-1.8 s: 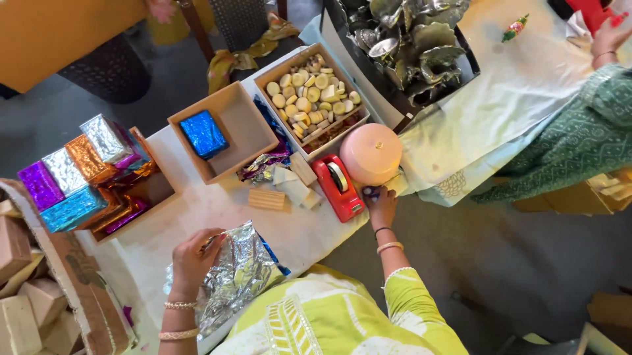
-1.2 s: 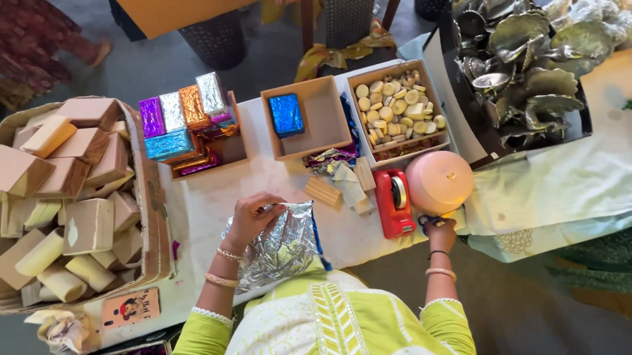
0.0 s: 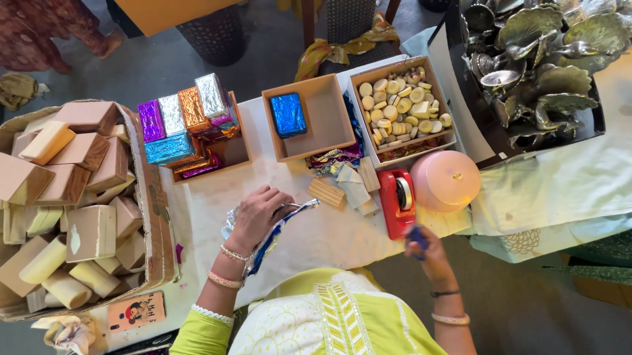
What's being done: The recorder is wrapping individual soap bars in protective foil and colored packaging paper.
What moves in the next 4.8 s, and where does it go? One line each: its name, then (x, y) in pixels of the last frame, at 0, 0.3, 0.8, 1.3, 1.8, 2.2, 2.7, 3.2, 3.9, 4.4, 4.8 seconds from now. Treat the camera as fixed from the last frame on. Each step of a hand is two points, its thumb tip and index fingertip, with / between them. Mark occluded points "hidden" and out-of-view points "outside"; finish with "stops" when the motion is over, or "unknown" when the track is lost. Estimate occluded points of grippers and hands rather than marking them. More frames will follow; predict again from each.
blue-handled scissors: (416, 237) (346, 234) (339, 236) (345, 240) (351, 239) (350, 242) (345, 244) stops
blue and silver foil sheet: (267, 235) (262, 241) (262, 257) (253, 255) (256, 264) (252, 262) (257, 265) (263, 270) (269, 269) (276, 265) (279, 269)
left hand: (293, 210)/(289, 204) (285, 209)/(278, 207) (276, 222)/(270, 216) (277, 231)/(275, 221) (276, 235)/(275, 226) (276, 235)/(276, 225) (282, 238)/(284, 230) (289, 239)/(292, 233) (300, 244)/(300, 236) (307, 244)/(305, 236) (299, 248)/(290, 235)
right hand: (411, 244)/(406, 236) (355, 248)/(343, 242) (351, 250)/(340, 252) (357, 255)/(352, 258) (364, 254)/(359, 255) (364, 257)/(359, 258) (361, 259)/(356, 258) stops

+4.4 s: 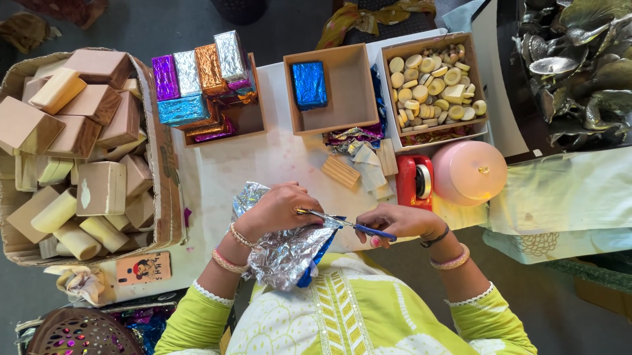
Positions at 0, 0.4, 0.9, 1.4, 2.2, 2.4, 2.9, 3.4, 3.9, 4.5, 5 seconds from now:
blue-handled scissors: (354, 226) (357, 229) (352, 226) (356, 224) (352, 222) (358, 224) (349, 222) (350, 221) (351, 225) (356, 224) (343, 217)
blue and silver foil sheet: (287, 243) (290, 246) (295, 247) (298, 249) (302, 245) (301, 247) (302, 250) (302, 249) (302, 242) (310, 249) (303, 266)
left hand: (320, 224)/(319, 216) (312, 228)/(304, 214) (319, 228)/(311, 214) (311, 224)/(305, 206) (319, 224)/(312, 207) (311, 219)/(302, 199) (309, 218)/(302, 205) (307, 219)/(304, 196) (289, 206)/(289, 156) (301, 205)/(306, 157) (308, 208)/(313, 156)
right hand: (370, 247)/(368, 243) (375, 249)/(372, 244) (369, 247)/(366, 243) (369, 245)/(367, 240) (365, 243)/(357, 239) (367, 243)/(360, 238) (366, 244)/(352, 235) (362, 244)/(363, 237) (369, 246)/(355, 238) (363, 243)/(333, 224) (356, 240)/(348, 235)

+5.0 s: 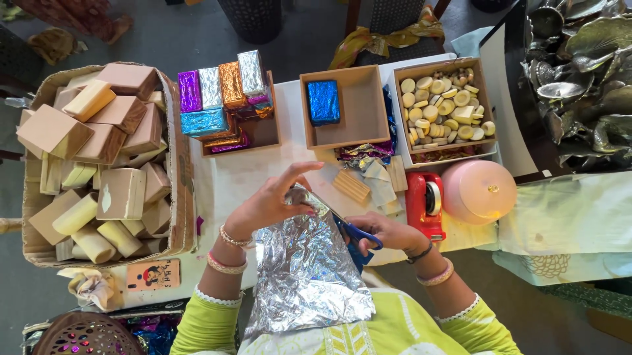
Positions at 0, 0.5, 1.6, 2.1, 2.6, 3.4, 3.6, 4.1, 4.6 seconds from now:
blue-handled scissors: (347, 225) (346, 222) (374, 219) hidden hidden (360, 212) stops
blue and silver foil sheet: (306, 271) (287, 269) (282, 221) (274, 201) (290, 196) (272, 213) (272, 206) (290, 202) (323, 192)
blue foil piece: hidden (339, 259) hidden hidden hidden hidden hidden (271, 220) (274, 196)
left hand: (313, 215)/(319, 164) (320, 217)/(328, 165) (289, 176)/(297, 150) (299, 168)/(308, 153) (288, 153)/(286, 140) (263, 181)/(262, 176) (273, 180)/(273, 171) (277, 182)/(271, 166) (256, 188)/(260, 180)
right hand: (359, 248)/(350, 244) (361, 244)/(346, 241) (366, 227)/(377, 214) (345, 210)/(350, 197) (323, 193)/(320, 192) (286, 206)/(284, 183) (279, 203)/(283, 185) (308, 197)/(303, 192) (335, 188)/(332, 182)

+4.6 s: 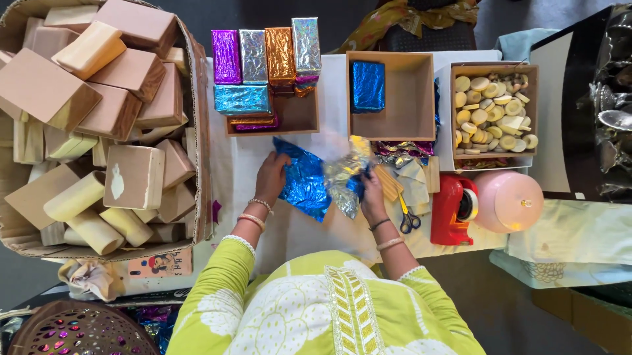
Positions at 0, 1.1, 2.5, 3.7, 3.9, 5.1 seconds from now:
blue and silver foil sheet: (347, 176) (335, 195) (339, 200) (274, 161) (277, 156) (281, 162)
blue foil piece: (302, 180) (298, 171) (245, 169) (228, 154) (226, 146) (225, 128)
left hand: (281, 169)/(287, 161) (324, 204)/(327, 178) (270, 182)/(260, 164) (243, 156)/(226, 138) (247, 153)/(223, 134) (251, 150)/(232, 133)
right hand: (360, 174)/(358, 166) (355, 181)/(348, 176) (351, 189)/(352, 187) (284, 144)/(280, 136) (289, 136)/(281, 134) (298, 142)/(285, 141)

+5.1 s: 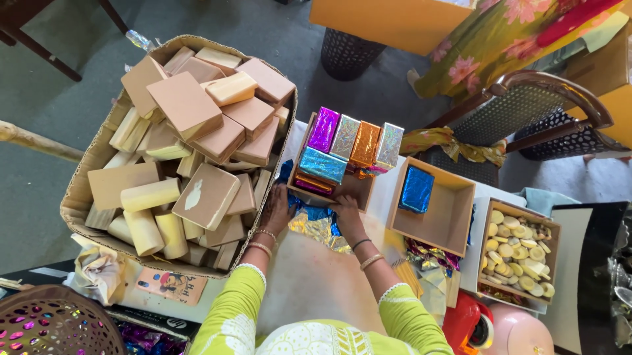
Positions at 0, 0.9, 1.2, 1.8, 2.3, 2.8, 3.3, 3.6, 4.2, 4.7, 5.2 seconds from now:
blue-handled scissors: (426, 314) (426, 314) (426, 314) (426, 314) (426, 314) (426, 314) (426, 314) (426, 314) (426, 314) (424, 316) (405, 334)
blue and silver foil sheet: (318, 224) (326, 255) (334, 254) (337, 253) (360, 245) (349, 256) (350, 252) (351, 250) (349, 254) (346, 255) (342, 255)
blue foil piece: (282, 177) (290, 193) stops
left hand: (295, 204)/(286, 183) (321, 224)/(321, 222) (347, 228)/(345, 224) (343, 223)/(346, 214) (340, 222)/(341, 213) (315, 249)/(312, 245) (339, 269)/(347, 262) (352, 273)/(368, 254) (348, 277)/(371, 254) (371, 269)/(370, 260) (367, 275)/(380, 265)
right hand: (339, 212)/(329, 207) (351, 270)/(354, 244) (369, 285)/(350, 257) (371, 290)/(364, 267) (376, 260)/(373, 256) (382, 247)/(382, 247) (382, 248)/(384, 248) (387, 252)/(389, 248) (416, 268)/(417, 265) (417, 328)/(427, 321) (401, 346)/(407, 325)

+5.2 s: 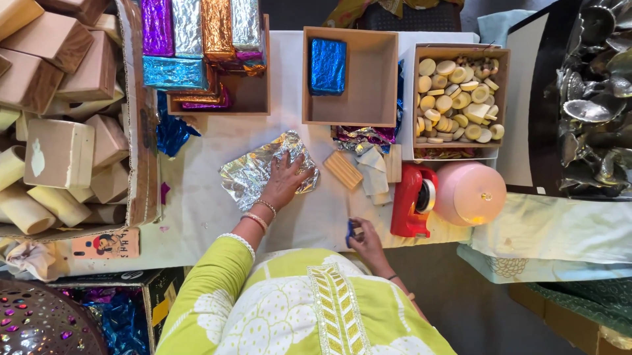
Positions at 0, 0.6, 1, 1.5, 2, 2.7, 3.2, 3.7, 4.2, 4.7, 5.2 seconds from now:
blue-handled scissors: (351, 227) (332, 198) (330, 197) (336, 202) (353, 215) (354, 216) (354, 216) (354, 216) (354, 216) (354, 216) hidden
left hand: (301, 183)/(313, 169) (300, 184)/(313, 169) (300, 185)/(312, 169) (301, 184)/(313, 170) (280, 180)/(291, 166) stops
right hand: (349, 238)/(354, 218) (328, 212)/(333, 198) (327, 207)/(331, 194) (329, 211)/(335, 203) (354, 222)/(354, 211) (304, 190)/(307, 184) (291, 192)/(294, 185) (296, 202)/(296, 195) (328, 180)/(333, 167) (339, 173)/(342, 157) (302, 187)/(300, 182)

